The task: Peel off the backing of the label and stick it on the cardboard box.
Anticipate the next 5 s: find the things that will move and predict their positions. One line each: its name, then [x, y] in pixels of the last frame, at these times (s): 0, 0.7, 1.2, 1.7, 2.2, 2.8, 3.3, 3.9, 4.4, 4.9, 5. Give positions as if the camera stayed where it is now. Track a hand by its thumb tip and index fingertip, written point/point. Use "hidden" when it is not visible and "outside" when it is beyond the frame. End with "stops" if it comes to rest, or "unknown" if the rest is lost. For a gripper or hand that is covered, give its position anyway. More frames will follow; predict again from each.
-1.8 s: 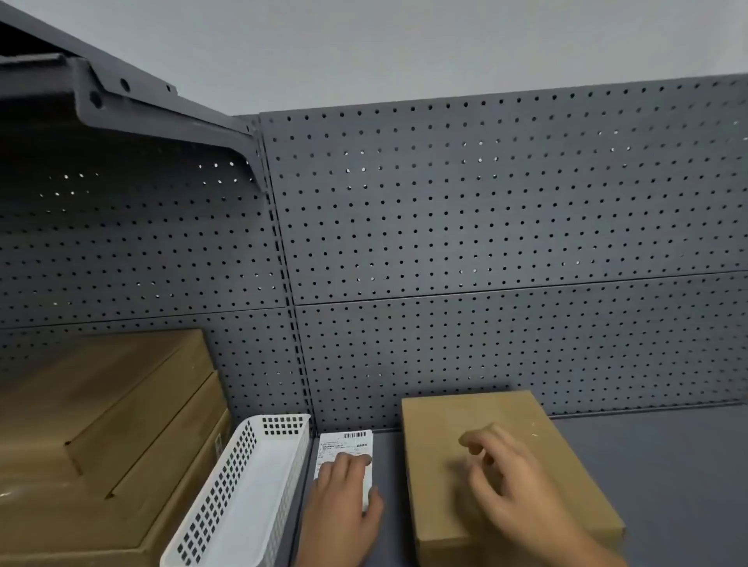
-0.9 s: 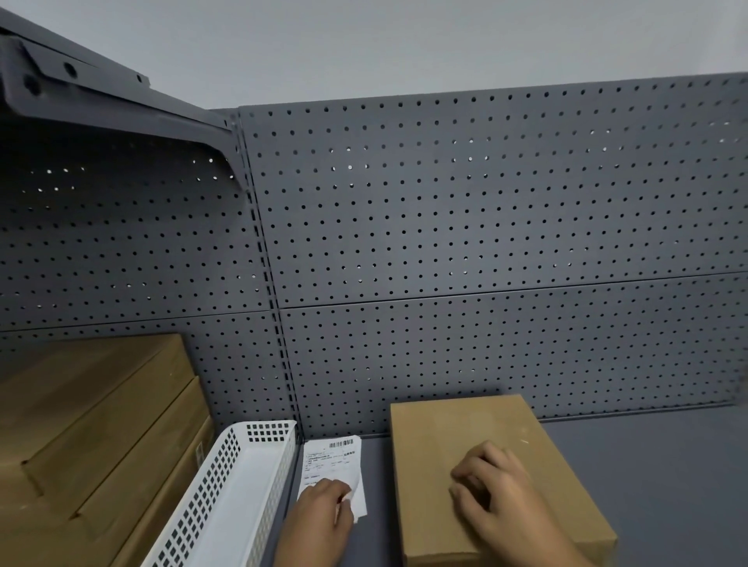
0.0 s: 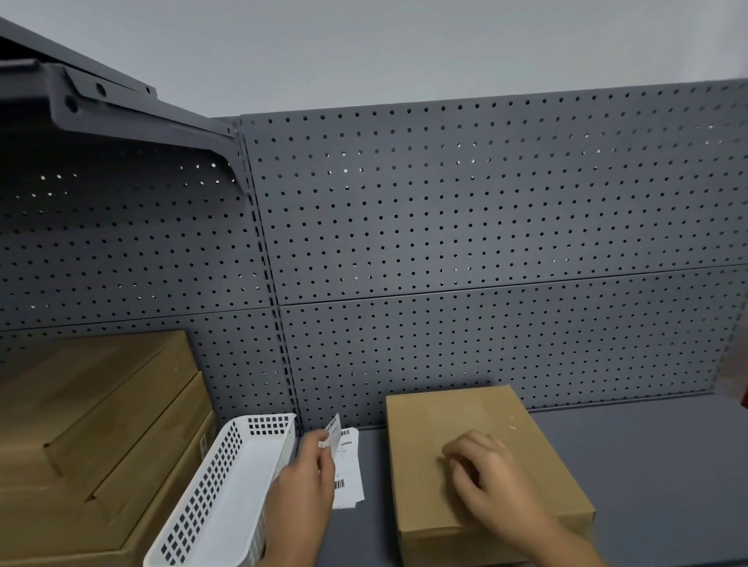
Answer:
white shipping label: [332, 438] [400, 410] [417, 421] [415, 419] [412, 419] [419, 421] [426, 426] [432, 441] [426, 448] [445, 449] [451, 432]
white label backing paper: hidden hidden hidden hidden hidden hidden hidden hidden [452, 446] [456, 446] [460, 427]
left hand: [329, 453]/[330, 439] [423, 441]/[430, 425] [433, 449]/[444, 432] [428, 448]/[438, 431] [432, 451]/[440, 433] [434, 459]/[443, 438] [440, 460]/[445, 440] [432, 453]/[434, 444] [393, 435]/[408, 443] [429, 434]/[435, 443] [443, 448]/[437, 444]
right hand: [451, 460]/[439, 459] [440, 441]/[426, 418] [454, 445]/[439, 431] [446, 445]/[433, 432] [451, 445]/[438, 437] [449, 455]/[439, 442] [448, 456]/[444, 457] [434, 446]/[435, 458] [462, 451]/[469, 464] [446, 444]/[449, 458] [436, 443]/[445, 457]

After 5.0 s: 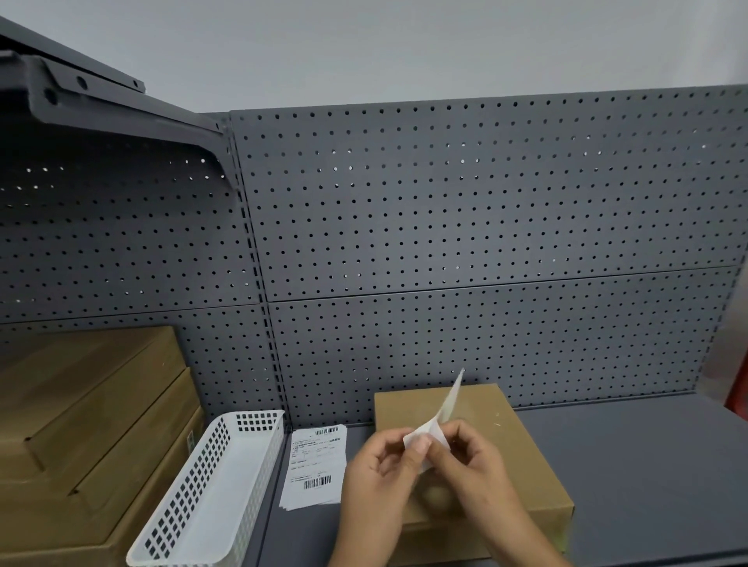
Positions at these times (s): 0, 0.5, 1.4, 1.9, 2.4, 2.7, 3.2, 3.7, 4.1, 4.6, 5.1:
white shipping label: [435, 428] [391, 437] [171, 462] [61, 519] [84, 504] [77, 500] [195, 458] [343, 420] [403, 424] [460, 418] [454, 434]
white label backing paper: [443, 423] [473, 441] [397, 398] [227, 434] [211, 532] [222, 506] stops
left hand: [427, 444]/[421, 440] [347, 427]/[350, 427] [96, 508]/[101, 508] outside outside outside [143, 491]/[136, 492] [369, 514]/[363, 466] [380, 446]/[361, 410] [436, 429]/[440, 423] [445, 460]/[438, 437]
right hand: [419, 439]/[428, 453] [491, 433]/[510, 445] [397, 408]/[388, 385] [224, 462]/[215, 468] [189, 517]/[205, 498] [244, 455]/[238, 455] [270, 455]/[256, 450] [363, 427]/[351, 432] [424, 425]/[419, 426] [481, 420]/[488, 404] [469, 456]/[474, 442]

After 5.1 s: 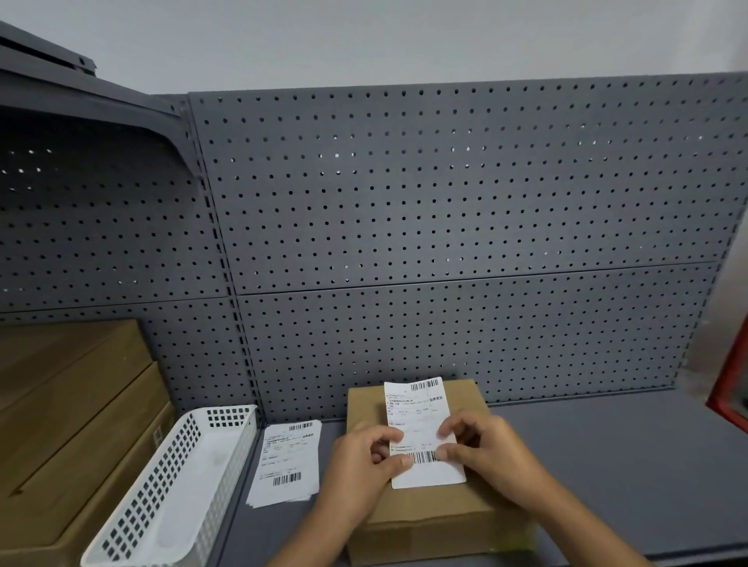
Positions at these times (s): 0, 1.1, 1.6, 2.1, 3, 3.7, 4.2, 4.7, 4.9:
white shipping label: [422, 431] [418, 440] [416, 447] [407, 445] [405, 426] [409, 420] [405, 434] [399, 440] [404, 463]
left hand: [412, 458]/[406, 434] [417, 468]/[406, 437] [413, 448]/[405, 424] [412, 423]/[401, 407] [399, 402]/[392, 397] [397, 389]/[383, 390] [388, 407]/[399, 395] [405, 437]/[414, 407] [405, 434]/[413, 407]
right hand: [436, 454]/[442, 440] [435, 453]/[435, 400] [421, 434]/[442, 389] [424, 413]/[438, 409] [421, 402]/[443, 410] [426, 388]/[449, 401] [447, 401]/[438, 398] [431, 430]/[420, 417] [435, 432]/[421, 407]

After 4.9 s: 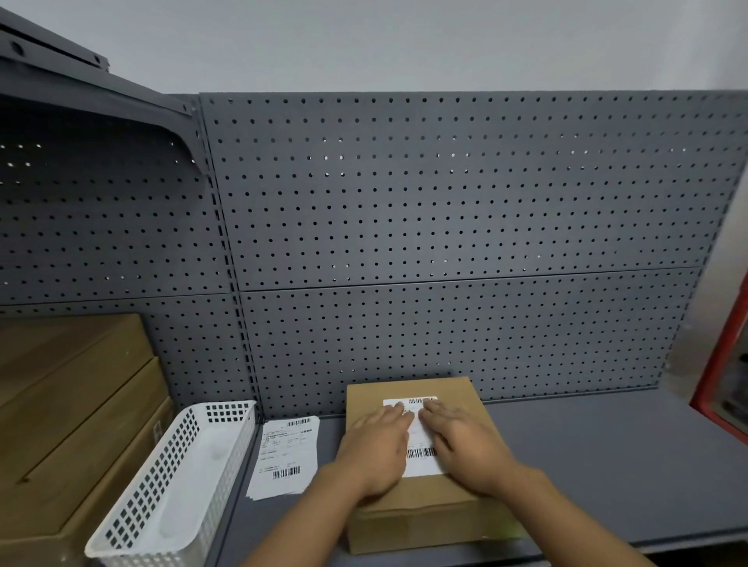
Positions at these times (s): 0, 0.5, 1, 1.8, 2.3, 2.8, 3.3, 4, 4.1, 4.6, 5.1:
brown cardboard box: [425, 448] [425, 448] [425, 448] [425, 448] [424, 451] [424, 448] [423, 416] [519, 418] [543, 420] [630, 421] [675, 427]
white shipping label: [417, 436] [417, 442] [406, 445] [394, 438] [401, 429] stops
left hand: [403, 427]/[411, 402] [398, 438]/[414, 415] [401, 438]/[415, 416] [408, 463]/[414, 456] [378, 469]/[334, 436] [379, 471]/[354, 444] [369, 432]/[353, 403] [465, 427]/[452, 404] [487, 429]/[473, 403] [585, 432]/[547, 407] [644, 438]/[585, 414]
right hand: [432, 426]/[419, 402] [441, 445]/[427, 437] [447, 445]/[421, 424] [457, 466]/[422, 449] [471, 457]/[498, 429] [473, 456]/[474, 447] [488, 422]/[477, 406] [593, 413]/[587, 398] [621, 414]/[612, 399] [716, 418]/[705, 404] outside/[738, 414]

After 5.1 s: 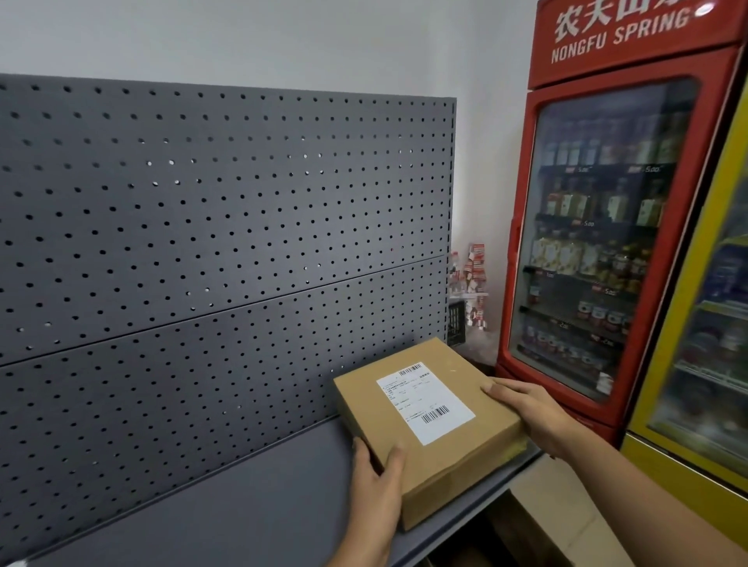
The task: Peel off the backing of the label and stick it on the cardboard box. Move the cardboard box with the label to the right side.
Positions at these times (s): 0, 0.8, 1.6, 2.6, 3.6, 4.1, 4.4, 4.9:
brown cardboard box: [429, 419] [424, 419] [386, 437] stops
left hand: [401, 443]/[361, 429] [400, 439]/[359, 427] [257, 488]/[248, 446] outside unknown
right hand: [483, 386]/[479, 384] [476, 388]/[477, 381] [368, 440]/[363, 413] outside unknown

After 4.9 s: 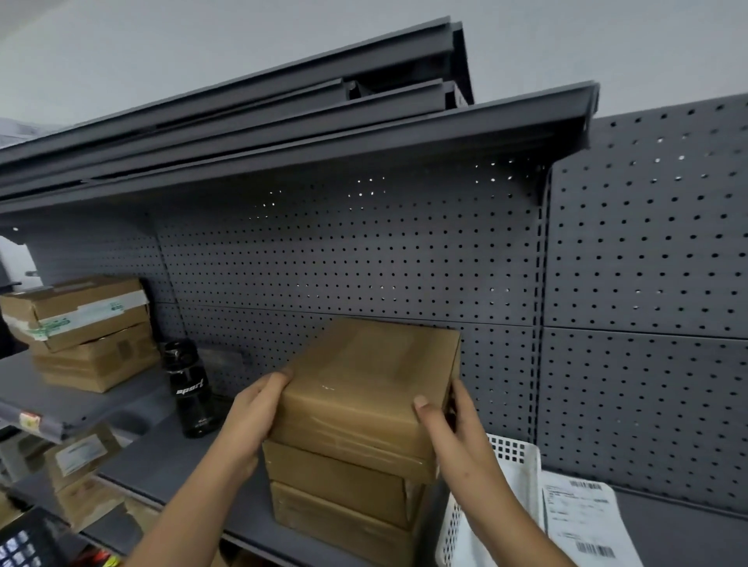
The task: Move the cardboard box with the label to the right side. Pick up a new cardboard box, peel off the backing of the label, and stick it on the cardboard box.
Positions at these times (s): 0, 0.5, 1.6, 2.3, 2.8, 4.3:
brown cardboard box: [368, 392] [524, 431] outside outside outside outside
white shipping label: [587, 520] [587, 520] [587, 520] [587, 520] [591, 523] outside
left hand: [292, 369]/[301, 372] [420, 411]/[423, 403] outside outside [659, 564]/[601, 508] outside
right hand: [421, 392]/[452, 363] [627, 452]/[621, 405] outside outside outside outside

